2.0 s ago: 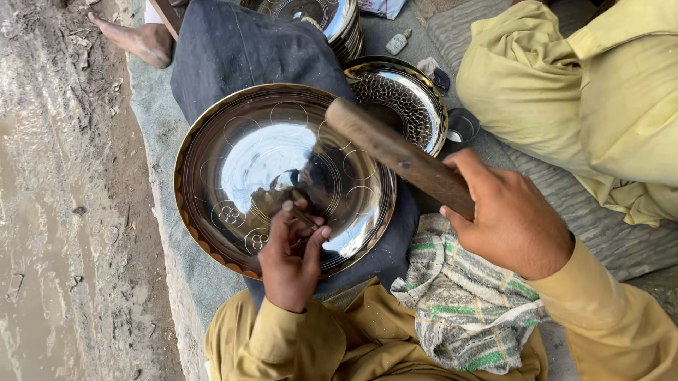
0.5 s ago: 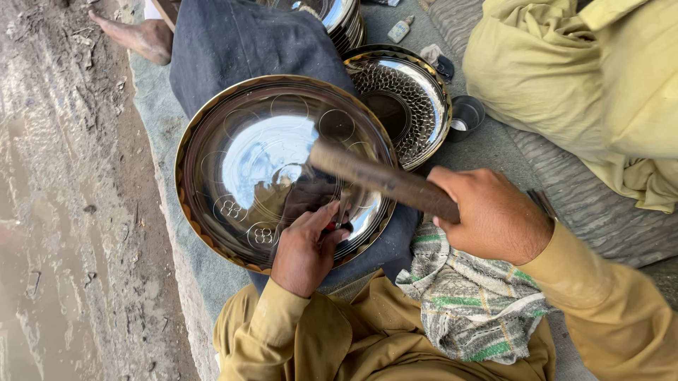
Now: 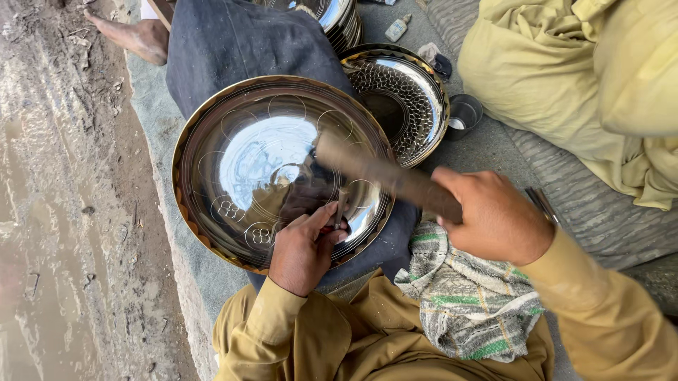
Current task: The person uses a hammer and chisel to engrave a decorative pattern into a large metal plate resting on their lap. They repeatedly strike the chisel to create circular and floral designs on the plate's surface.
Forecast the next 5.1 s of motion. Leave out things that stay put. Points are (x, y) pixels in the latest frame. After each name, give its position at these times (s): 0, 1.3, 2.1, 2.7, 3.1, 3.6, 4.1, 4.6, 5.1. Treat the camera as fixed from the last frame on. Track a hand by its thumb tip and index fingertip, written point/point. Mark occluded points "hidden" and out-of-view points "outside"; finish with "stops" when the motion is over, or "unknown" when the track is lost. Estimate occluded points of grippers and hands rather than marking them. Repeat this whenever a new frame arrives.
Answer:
wooden stick mallet: (390, 178) (437, 146) (334, 166) (334, 143) (407, 148) (384, 166) (346, 169) (367, 156) (391, 181)
small metal chisel: (341, 206) (340, 192) (281, 223) (308, 193) (322, 190) (301, 199) (307, 198) (313, 197) (331, 197)
left hand: (344, 233)/(339, 202) (339, 213)/(342, 178) (313, 215)/(298, 221) (325, 203)/(311, 172) (332, 207)/(329, 173) (319, 206)/(310, 199) (316, 220)/(291, 211) (325, 215)/(311, 180) (331, 214)/(332, 189)
right hand: (442, 219)/(439, 191) (453, 192)/(467, 161) (305, 172)/(309, 151) (419, 176)/(406, 130) (464, 189)/(467, 151) (427, 173)/(405, 146) (318, 227)/(316, 204) (425, 195)/(413, 150) (466, 213)/(455, 182)

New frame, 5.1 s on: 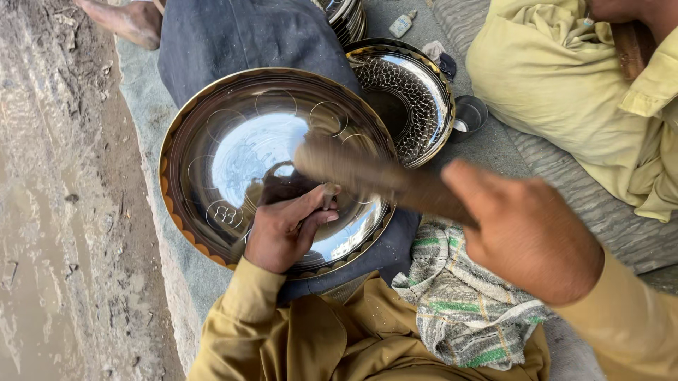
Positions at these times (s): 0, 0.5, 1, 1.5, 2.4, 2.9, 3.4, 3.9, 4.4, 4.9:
wooden stick mallet: (390, 182) (446, 228) (417, 198) (351, 179) (421, 227) (421, 211) (380, 163) (354, 180) (391, 119) (391, 131)
small metal chisel: (328, 197) (362, 211) (348, 191) (293, 201) (354, 205) (340, 193) (320, 194) (284, 219) (252, 227) (311, 202)
left hand: (328, 214)/(329, 189) (343, 224)/(364, 199) (330, 210)/(344, 183) (315, 210)/(298, 197) (338, 223)/(351, 198) (332, 219)/(341, 187) (321, 213)/(317, 187) (307, 216)/(290, 209) (281, 246)/(258, 217) (326, 219)/(312, 183)
right hand: (465, 217)/(456, 186) (424, 257)/(450, 246) (447, 256)/(452, 207) (422, 186)/(397, 161) (423, 272)/(441, 251) (426, 271)/(443, 236) (435, 216)/(435, 189) (391, 180)/(372, 160) (395, 181)/(400, 155) (445, 186)/(445, 138)

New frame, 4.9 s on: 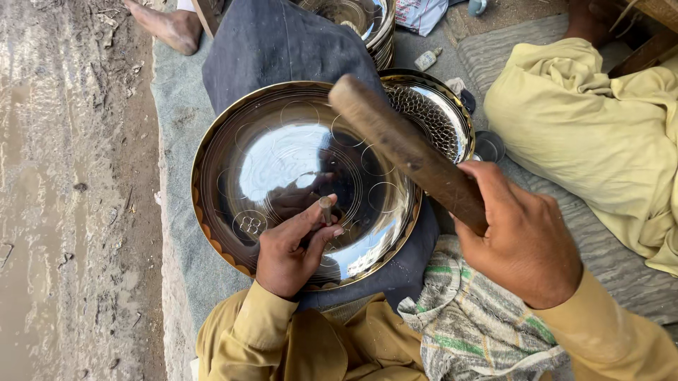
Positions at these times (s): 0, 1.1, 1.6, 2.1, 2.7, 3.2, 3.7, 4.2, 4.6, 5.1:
wooden stick mallet: (413, 155) (458, 212) (382, 202) (365, 183) (420, 230) (443, 209) (382, 207) (354, 180) (396, 205) (426, 224)
small metal chisel: (326, 212) (358, 213) (331, 212) (291, 214) (354, 218) (343, 211) (309, 221) (282, 222) (329, 209) (327, 205)
left hand: (338, 230)/(330, 193) (337, 229)/(358, 202) (328, 221)/(323, 203) (317, 220)/(302, 222) (337, 231)/(351, 207) (331, 227)/(340, 200) (321, 222)/(313, 208) (313, 221)/(297, 223) (330, 227)/(330, 206) (331, 224)/(335, 191)
right hand: (457, 212)/(463, 167) (454, 260)/(479, 235) (458, 238)/(435, 197) (397, 181)/(393, 170) (443, 286)/(453, 267) (451, 257)/(469, 232) (445, 229)/(424, 196) (373, 180)/(370, 159) (446, 260)/(451, 230) (441, 278)/(455, 255)

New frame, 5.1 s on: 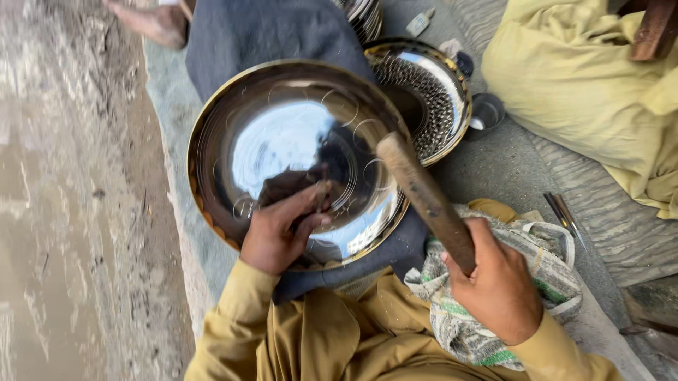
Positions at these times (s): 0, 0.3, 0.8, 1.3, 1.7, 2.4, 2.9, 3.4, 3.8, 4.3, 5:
wooden stick mallet: (427, 203) (403, 189) (356, 188) (375, 185) (398, 183) (414, 224) (410, 184) (364, 183) (379, 217) (462, 262) (470, 205)
small metal chisel: (321, 197) (329, 195) (285, 220) (290, 220) (295, 220) (353, 214) (298, 204) (290, 217) (218, 344) (215, 310) (231, 278)
large shiny gold-rimmed metal plate: (301, 165) (301, 165) (301, 165) (301, 165) (301, 165) (301, 165) (301, 165) (301, 165) (301, 165) (301, 165) (303, 266)
left hand: (328, 215)/(327, 181) (317, 216)/(328, 186) (309, 221)/(292, 211) (299, 229)/(272, 224) (311, 219)/(297, 217) (337, 232)/(347, 207) (309, 221)/(299, 195) (311, 223)/(295, 211) (201, 334)/(169, 326) (240, 309)/(211, 294) (227, 294)/(194, 267)
right hand: (448, 256)/(460, 231) (445, 240)/(447, 203) (377, 177)/(364, 165) (337, 202)/(337, 189) (419, 187)/(392, 163) (436, 278)/(445, 265) (432, 238)/(446, 210) (401, 188)/(367, 164) (448, 246)/(423, 199) (473, 248)/(464, 236) (435, 231)/(440, 194)

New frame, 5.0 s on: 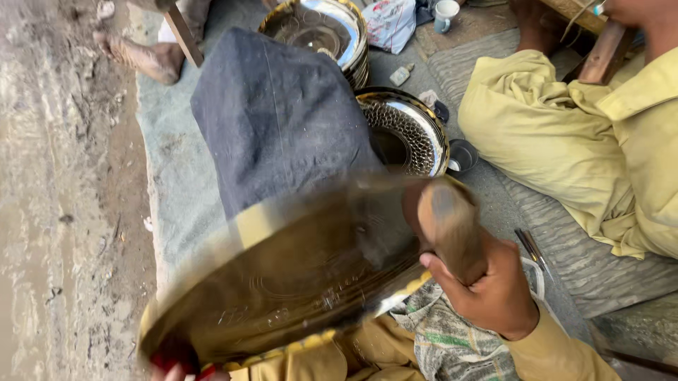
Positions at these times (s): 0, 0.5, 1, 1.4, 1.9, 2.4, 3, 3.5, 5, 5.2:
wooden stick mallet: (453, 233) (389, 174) (328, 167) (379, 194) (367, 181) (407, 233) (436, 235) (372, 189) (443, 258) (437, 265)
small metal chisel: (221, 290) (244, 258) (275, 262) (288, 248) (303, 233) (346, 236) (304, 227) (293, 238) (369, 252) (371, 246)
large shiny gold-rimmed metal plate: (302, 277) (314, 185) stops
left hand: (219, 304)/(190, 274) (267, 265)/(231, 252) (306, 255)/(286, 257) (305, 256)/(275, 245) (321, 247)/(307, 228) (341, 255)/(350, 228) (324, 244)/(307, 226) (319, 244)/(296, 238) (343, 262)/(370, 241) (346, 260)/(366, 238)
right hand: (421, 255)/(428, 222) (395, 214)/(405, 195) (388, 199)/(384, 160) (318, 230)/(316, 208) (414, 198)/(398, 174) (435, 278)/(443, 252) (423, 284)/(446, 262) (383, 191)/(372, 181) (435, 301)/(452, 285) (434, 316)/(442, 292)

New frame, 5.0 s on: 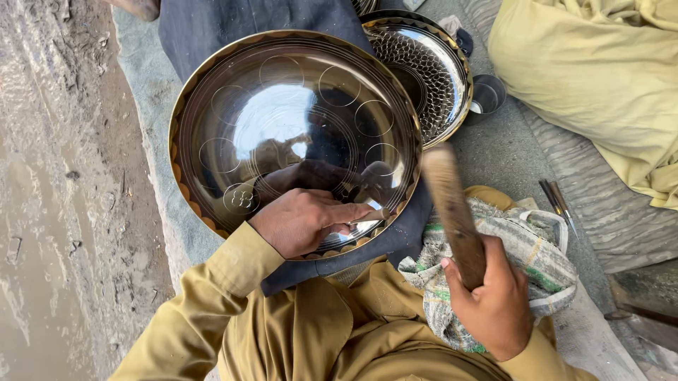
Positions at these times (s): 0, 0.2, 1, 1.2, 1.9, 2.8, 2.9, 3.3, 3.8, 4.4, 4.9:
wooden stick mallet: (453, 217) (447, 224) (457, 239) (425, 230) (338, 143) (402, 179) (412, 196) (456, 215) (448, 181) (349, 162) (341, 126)
small metal chisel: (370, 216) (372, 209) (382, 223) (368, 210) (287, 210) (338, 196) (351, 198) (377, 208) (362, 196) (307, 199) (287, 205)
left hand: (342, 229)/(370, 204) (345, 226)/(365, 200) (343, 231)/(382, 213) (345, 228)/(371, 203) (318, 216)/(296, 213) (342, 217)/(335, 185) (346, 221)/(348, 187) (351, 223)/(377, 198) (346, 218)/(355, 191) (321, 210)/(309, 190) (317, 206)/(299, 214)
right hand: (445, 264)/(464, 246) (445, 278)/(453, 253) (447, 278)/(470, 256) (445, 269)/(457, 243) (421, 162)/(391, 129) (471, 214)/(461, 184) (464, 232)/(460, 199) (456, 260)/(478, 237) (458, 240)/(471, 215) (429, 174)/(405, 144) (358, 131)/(344, 105)

